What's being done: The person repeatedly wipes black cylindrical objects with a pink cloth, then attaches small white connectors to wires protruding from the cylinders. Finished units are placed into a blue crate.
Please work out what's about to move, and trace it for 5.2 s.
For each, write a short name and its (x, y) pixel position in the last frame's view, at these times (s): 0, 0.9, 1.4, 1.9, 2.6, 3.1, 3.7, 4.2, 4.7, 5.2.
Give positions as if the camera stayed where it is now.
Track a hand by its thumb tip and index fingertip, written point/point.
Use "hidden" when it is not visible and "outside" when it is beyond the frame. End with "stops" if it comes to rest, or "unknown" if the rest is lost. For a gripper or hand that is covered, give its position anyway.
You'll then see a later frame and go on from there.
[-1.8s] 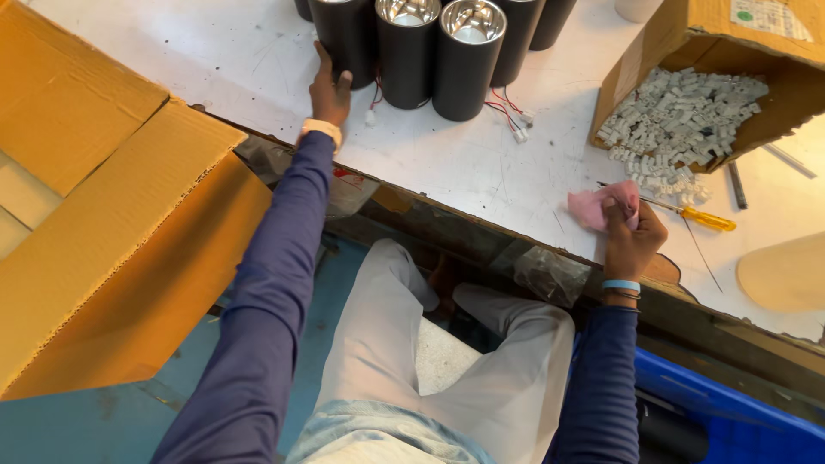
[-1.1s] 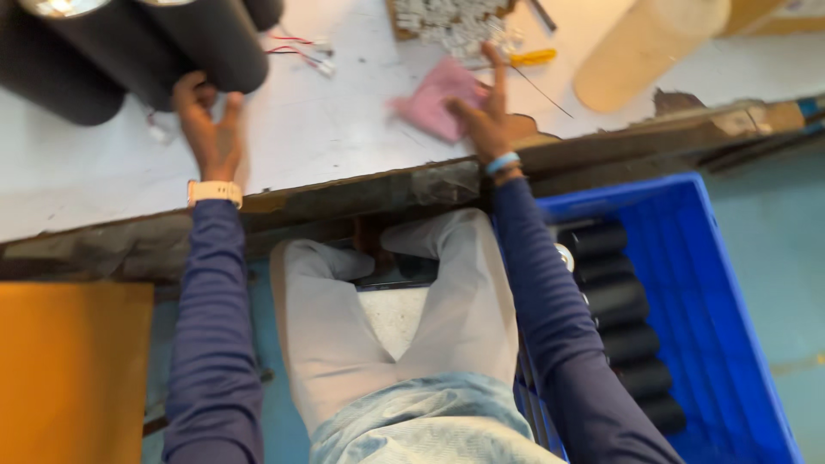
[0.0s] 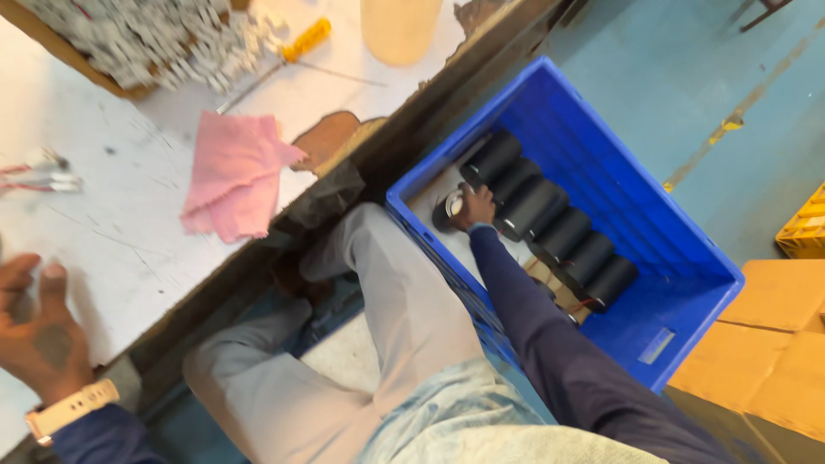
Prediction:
pink cloth: (236, 174) (236, 174) (252, 181) outside outside hidden hidden (157, 248) (193, 157) (179, 192)
black cylinder with wires: (451, 211) (118, 333) (117, 248) (149, 236) (150, 246) (154, 240) (137, 237) (155, 237) (153, 259) (176, 240)
translucent plastic bottle: (400, 28) (400, 28) (400, 28) (400, 28) (361, 0) outside outside (291, 85) stops
left hand: (58, 277)/(41, 271) (64, 399)/(51, 358) (117, 265)/(22, 270) (151, 259)/(71, 241) (154, 269)/(69, 243) (188, 276)/(68, 235) (188, 275)/(79, 252) (167, 293)/(82, 254) (214, 286)/(68, 265) (223, 279)/(63, 258)
right hand: (451, 222)/(463, 182) (205, 245)/(151, 176) (266, 195)/(243, 173) outside outside outside outside (155, 300)/(104, 269) (169, 214)/(147, 205) (128, 242)/(122, 206)

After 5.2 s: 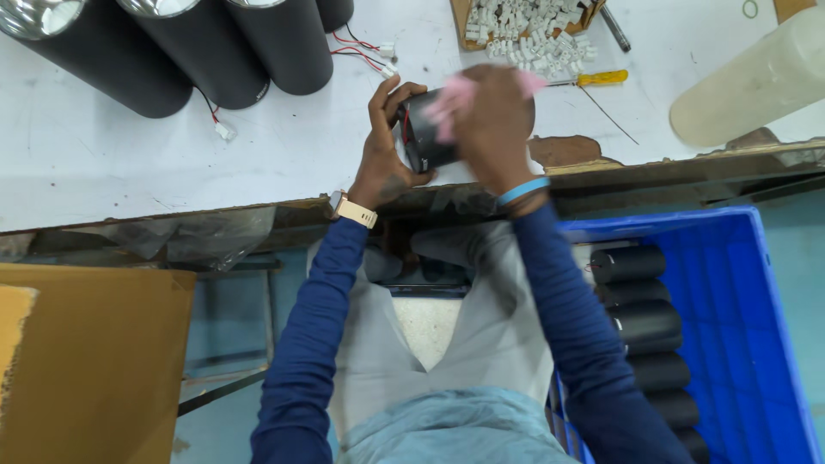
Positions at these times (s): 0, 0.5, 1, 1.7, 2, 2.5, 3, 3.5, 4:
pink cloth: (470, 98) (499, 93) (477, 95) (436, 112) (492, 88) (432, 101) (422, 98) (411, 103) (408, 108)
black cylinder with wires: (464, 125) (463, 122) (461, 112) (468, 108) (463, 115) (463, 112) (454, 109) (461, 115) (457, 122)
left hand: (439, 176)/(395, 81) (442, 161)/(388, 78) (440, 162)/(388, 80) (427, 151)/(384, 75) (445, 174)/(383, 83) (433, 161)/(376, 83) (426, 155)/(370, 80) (438, 165)/(375, 78) (440, 162)/(379, 81)
right hand: (442, 102)/(455, 78) (493, 92)/(497, 83) (459, 100)/(474, 61) (410, 133)/(420, 81) (480, 89)/(480, 63) (422, 112)/(426, 94) (415, 105)/(419, 93) (406, 105)/(411, 99) (404, 108)/(415, 109)

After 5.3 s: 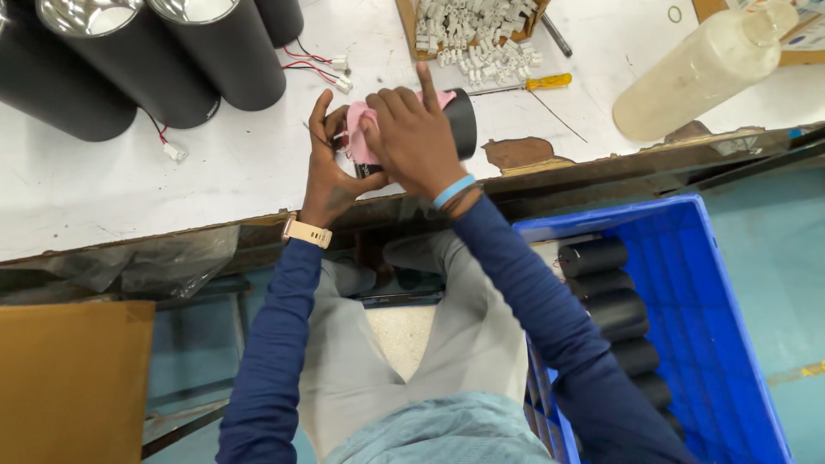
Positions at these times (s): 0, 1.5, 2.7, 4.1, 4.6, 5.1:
pink cloth: (387, 126) (561, 103) stops
black cylinder with wires: (415, 133) (423, 98) (430, 75) (369, 91) stops
small white connector: hidden hidden (432, 132) (421, 150) stops
left hand: (395, 177)/(327, 92) (394, 177)/(378, 171) (418, 155)/(420, 144) (389, 163)/(387, 158) (385, 153)/(383, 147) (381, 160)/(379, 156)
right hand: (380, 123)/(382, 110) (534, 69)/(537, 57) (430, 140)/(427, 121) (414, 160)/(410, 151) (417, 154)/(409, 136) (417, 150)/(411, 143)

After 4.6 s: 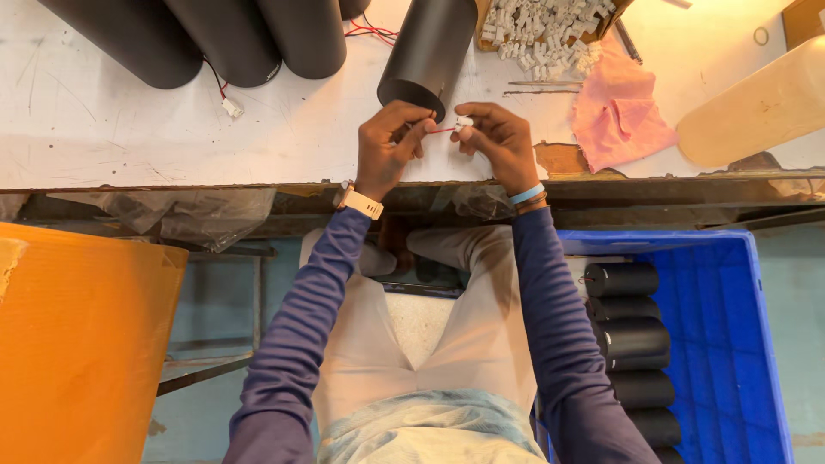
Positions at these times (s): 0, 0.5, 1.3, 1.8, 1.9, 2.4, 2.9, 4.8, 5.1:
black cylinder with wires: (429, 54) (429, 54) (429, 54) (429, 54) (429, 54) (430, 46) (218, 95) hidden hidden
black cylinder with wires: hidden hidden hidden hidden hidden hidden hidden (618, 352) (683, 341)
small white connector: (463, 122) (464, 127) (466, 127) (456, 131) (468, 115) (381, 134) (294, 152) hidden hidden
left hand: (432, 125)/(431, 119) (426, 132)/(425, 127) (426, 133)/(428, 126) (428, 129)/(431, 123) (428, 126)/(433, 117) (464, 71)/outside (297, 135)/(180, 111) unknown
right hand: (464, 132)/(458, 113) (463, 128)/(459, 121) (464, 129)/(460, 120) (454, 136)/(452, 125) (466, 120)/(462, 107) (483, 98)/(478, 101) (485, 113)/(480, 117) (563, 339)/(589, 385) (641, 368)/(624, 356)

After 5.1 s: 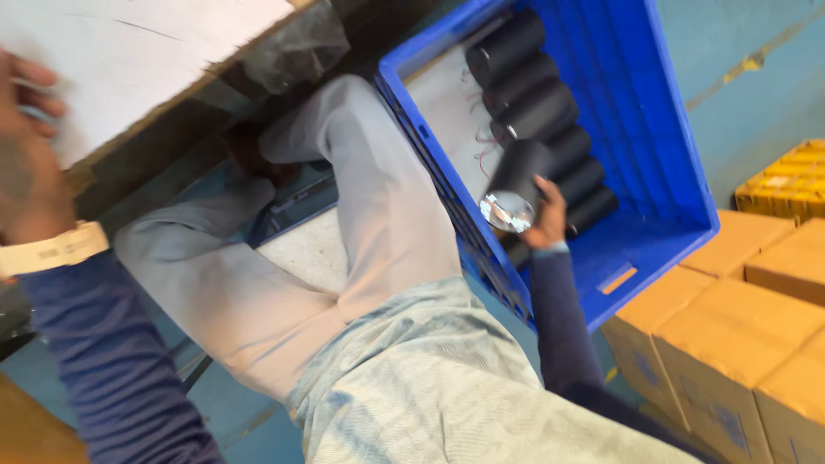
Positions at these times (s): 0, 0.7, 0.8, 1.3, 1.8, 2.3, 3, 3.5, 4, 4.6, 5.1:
black cylinder with wires: (518, 184) (9, 22) (22, 5) (42, 12) (17, 11) (12, 13) (15, 23) (2, 27) (10, 21) outside (34, 6)
left hand: (2, 23)/outside (113, 114)/outside (102, 108)/outside (114, 99)/outside (96, 106)/outside (95, 107)/outside (101, 114)/outside (102, 111)/outside (99, 114)/outside (69, 84)/outside (88, 105)/outside
right hand: (540, 181)/(522, 177) (27, 82)/outside (151, 24)/outside outside outside outside outside outside outside outside outside

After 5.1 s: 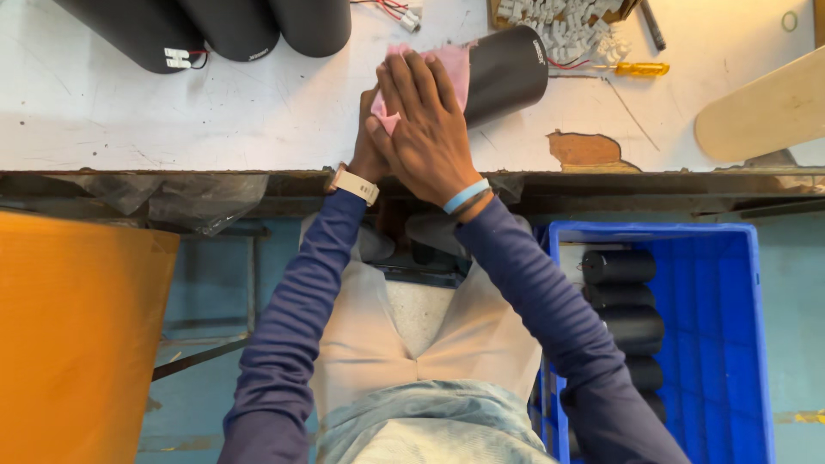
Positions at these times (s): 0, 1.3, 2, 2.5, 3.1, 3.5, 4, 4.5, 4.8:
pink cloth: (423, 84) (516, 28) (521, 42) (501, 42) (532, 34) (454, 46) (421, 66) (422, 77) (511, 24)
black cylinder with wires: (480, 80) (456, 76) (459, 78) (462, 82) (473, 81) (464, 67) (469, 73) (470, 87) (470, 103)
left hand: (440, 127)/(430, 74) (452, 126)/(407, 61) (457, 127)/(374, 24) (454, 143)/(402, 36) (458, 133)/(385, 25) (441, 129)/(387, 33) (449, 135)/(389, 42) (444, 126)/(414, 53) (449, 164)/(416, 61)
right hand: (392, 122)/(399, 78) (472, 37)/(468, 23) (503, 46)/(501, 19) (470, 51)/(472, 45) (508, 35)/(504, 21) (433, 63)/(428, 54) (402, 84)/(397, 67) (387, 91)/(396, 72) (499, 43)/(499, 35)

